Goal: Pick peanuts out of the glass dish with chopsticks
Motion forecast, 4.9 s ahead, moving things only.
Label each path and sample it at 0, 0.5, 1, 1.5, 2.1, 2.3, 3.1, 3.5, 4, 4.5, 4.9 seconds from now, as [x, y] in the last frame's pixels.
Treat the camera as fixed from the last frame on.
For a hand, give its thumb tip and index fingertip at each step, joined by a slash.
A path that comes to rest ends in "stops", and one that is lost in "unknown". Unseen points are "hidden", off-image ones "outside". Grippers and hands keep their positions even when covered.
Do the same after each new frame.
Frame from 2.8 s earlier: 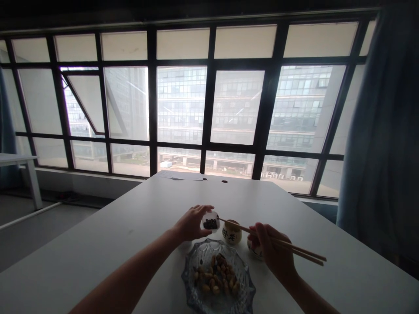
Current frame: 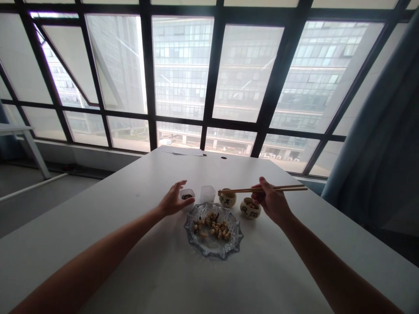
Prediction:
pair of wooden chopsticks: [263, 189] [286, 186] [282, 189] [267, 195] [250, 202] [249, 206] [252, 205] [253, 195] [257, 196] [299, 181] [316, 184]
small brown nut: [219, 192] [241, 182] [238, 189] hidden hidden hidden hidden hidden hidden hidden hidden
tan peanut: hidden hidden hidden hidden hidden hidden [209, 222] [209, 201] [208, 202] [242, 175] [262, 192]
left hand: [194, 199]/[188, 182] [235, 206]/[229, 193] [233, 210]/[232, 191] [227, 200]/[224, 184] [181, 187]/[183, 186] [185, 192]/[185, 189] [190, 201]/[185, 189] [190, 206]/[186, 190] [188, 206]/[185, 189] [234, 203]/[230, 186] [256, 220]/[248, 202]
right hand: [258, 175]/[253, 188] [284, 171]/[276, 183] [274, 175]/[268, 188] [254, 184]/[256, 203] [236, 193]/[239, 208] [231, 203]/[238, 219] [234, 201]/[239, 213] [246, 183]/[245, 195] [249, 186]/[246, 197] [286, 166]/[281, 177] [294, 172]/[295, 186]

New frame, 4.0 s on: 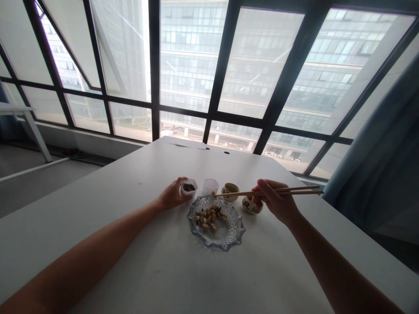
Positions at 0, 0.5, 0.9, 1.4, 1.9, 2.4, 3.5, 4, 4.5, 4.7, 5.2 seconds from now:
pair of wooden chopsticks: [266, 192] [310, 180] [328, 185] [307, 187] [258, 205] [253, 199] [258, 196] [258, 191] [265, 196] [263, 193] [231, 188]
tan peanut: [213, 194] [250, 170] [268, 189] hidden hidden hidden hidden hidden hidden hidden hidden
small dark seed: hidden hidden hidden hidden hidden hidden hidden [214, 198] [219, 204] [213, 191] [192, 183]
left hand: [191, 197]/[189, 181] [238, 197]/[235, 181] [258, 216]/[251, 198] [258, 216]/[250, 197] [208, 177]/[205, 173] [191, 188]/[188, 180] [192, 191]/[188, 180] [192, 191]/[188, 180] [192, 195]/[187, 180] stops
right hand: [258, 182]/[253, 193] [298, 164]/[290, 175] [305, 170]/[304, 185] [288, 179]/[288, 192] [242, 198]/[246, 214] [238, 191]/[239, 206] [241, 187]/[243, 201] [252, 177]/[250, 190] [248, 186]/[249, 199] [252, 179]/[247, 191] [219, 180]/[218, 190]

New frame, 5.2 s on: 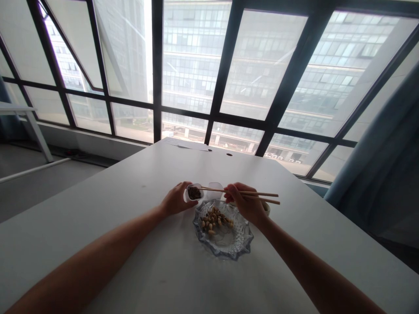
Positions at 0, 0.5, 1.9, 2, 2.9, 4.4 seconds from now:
pair of wooden chopsticks: [240, 194] [264, 221] [267, 209] [267, 208] [311, 198] [267, 220]
brown peanut: hidden hidden [221, 200] [221, 200] [257, 179] hidden
left hand: [196, 201]/[193, 186] [196, 200]/[192, 186] [196, 200]/[192, 185] [196, 200]/[192, 185] [240, 202]/[236, 185] [214, 179]/[210, 175]
right hand: [228, 184]/[226, 195] [245, 216]/[249, 229] [264, 195]/[261, 206] [265, 195]/[261, 207] [310, 182]/[300, 194] [254, 210]/[254, 225]

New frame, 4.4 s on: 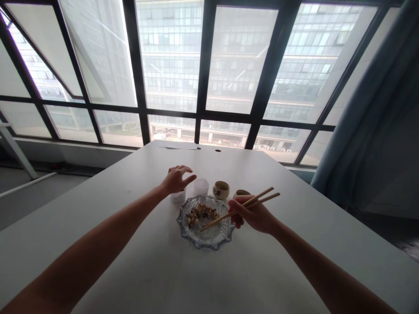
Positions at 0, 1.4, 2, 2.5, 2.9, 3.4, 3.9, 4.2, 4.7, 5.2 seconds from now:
pair of wooden chopsticks: [241, 208] [242, 194] [250, 194] [255, 189] [261, 188] [247, 183] [240, 198] [240, 201] [241, 202] [250, 184]
translucent plastic cup of dark beans: [201, 188] [201, 188] [201, 188] [202, 187] [202, 179] [205, 181] [202, 185] [199, 187] stops
small dark bean: hidden hidden [202, 197] [210, 190] [214, 177] hidden hidden hidden hidden hidden
left hand: [196, 176]/[193, 173] [182, 188]/[180, 182] [185, 196]/[179, 180] [205, 192]/[203, 176] [200, 188]/[205, 172] [206, 188]/[206, 171] [204, 191]/[202, 176] [196, 186]/[192, 178] [181, 190]/[176, 181] [184, 196]/[177, 183]
right hand: [228, 201]/[231, 215] [237, 181]/[236, 193] [240, 183]/[237, 194] [248, 176]/[244, 189] [256, 174]/[248, 185] [236, 173]/[232, 182] [226, 193]/[233, 207] [225, 197]/[235, 211] [224, 199]/[235, 214] [248, 170]/[246, 181]

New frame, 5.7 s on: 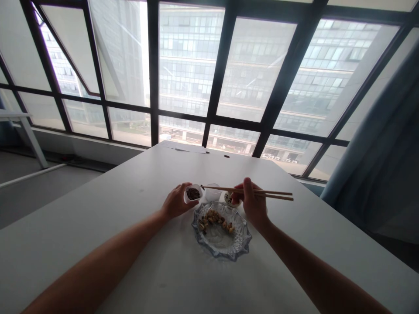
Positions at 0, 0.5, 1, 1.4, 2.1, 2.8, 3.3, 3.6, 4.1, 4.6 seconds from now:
pair of wooden chopsticks: [247, 191] [258, 206] [251, 215] [262, 210] [282, 218] [305, 202] [286, 203] [294, 205] [263, 219] [263, 222]
small brown nut: hidden hidden hidden [218, 203] [229, 203] [250, 188] hidden hidden hidden hidden
left hand: [196, 201]/[192, 186] [195, 200]/[191, 185] [195, 199]/[189, 185] [195, 199]/[189, 185] [207, 190]/[202, 178] [238, 207]/[232, 193] [238, 209]/[236, 192] [237, 207]/[232, 191] [216, 185]/[212, 180] [193, 192]/[189, 185]
right hand: [246, 178]/[236, 190] [248, 194]/[243, 207] [238, 205]/[236, 217] [261, 198]/[256, 208] [269, 204]/[262, 215] [300, 188]/[285, 197] [280, 192]/[272, 201] [287, 191]/[275, 205] [254, 211]/[253, 225] [248, 212]/[245, 224]

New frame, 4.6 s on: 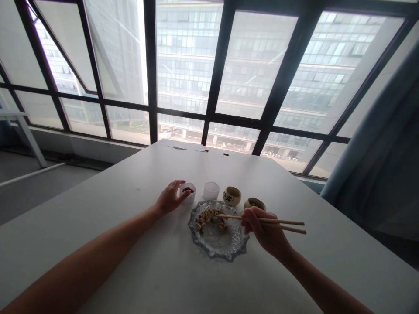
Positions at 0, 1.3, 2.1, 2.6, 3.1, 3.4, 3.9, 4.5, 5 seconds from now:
pair of wooden chopsticks: [261, 222] [260, 230] [270, 207] [283, 212] [245, 196] [243, 195] [240, 220] [239, 218] [240, 210]
small dark seed: hidden hidden [224, 196] [227, 200] [196, 186] hidden hidden hidden hidden
left hand: [190, 191]/[186, 184] [191, 193]/[187, 184] [191, 193]/[186, 184] [189, 198]/[184, 183] stops
right hand: [245, 211]/[242, 223] [245, 216]/[240, 229] [271, 191]/[263, 204] [275, 198]/[263, 206] [238, 183]/[228, 193] [236, 183]/[228, 195] [223, 211]/[227, 229] [223, 208]/[225, 225] [231, 196]/[229, 212]

